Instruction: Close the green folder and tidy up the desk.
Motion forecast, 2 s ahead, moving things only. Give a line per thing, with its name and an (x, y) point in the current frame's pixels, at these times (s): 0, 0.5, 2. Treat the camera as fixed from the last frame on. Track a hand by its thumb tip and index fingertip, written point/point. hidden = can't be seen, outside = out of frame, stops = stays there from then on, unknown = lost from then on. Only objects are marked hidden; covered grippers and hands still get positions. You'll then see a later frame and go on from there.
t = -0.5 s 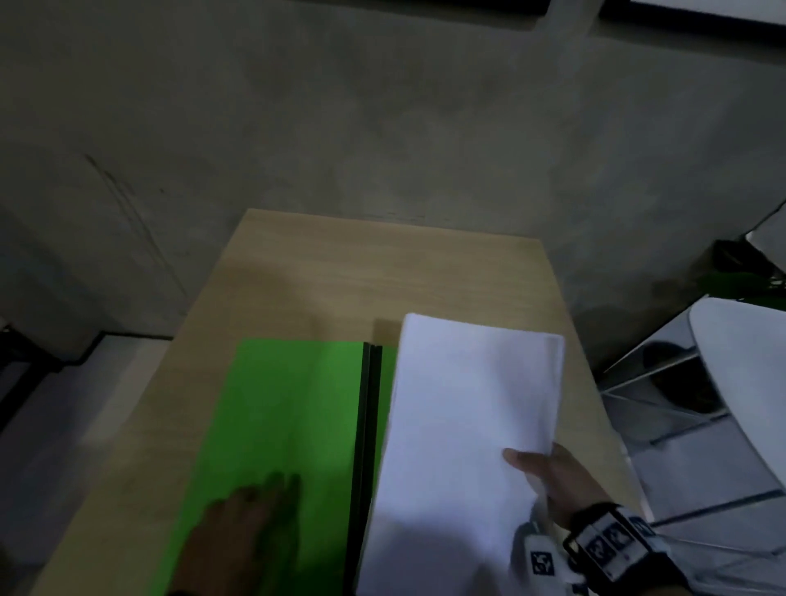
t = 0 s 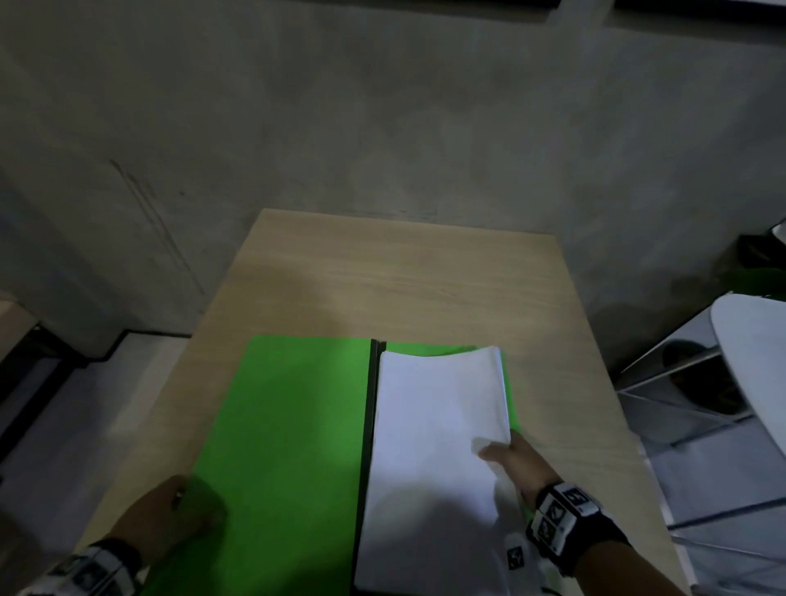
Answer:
stack of white papers: (440, 467) (489, 466) hidden
green folder with black spine: (332, 461) (423, 454) (315, 284)
left hand: (232, 524)/(199, 494) (395, 504)/(413, 465) (251, 348)/(247, 322)
right hand: (476, 453)/(476, 437) (538, 425)/(505, 439) (370, 325)/(369, 308)

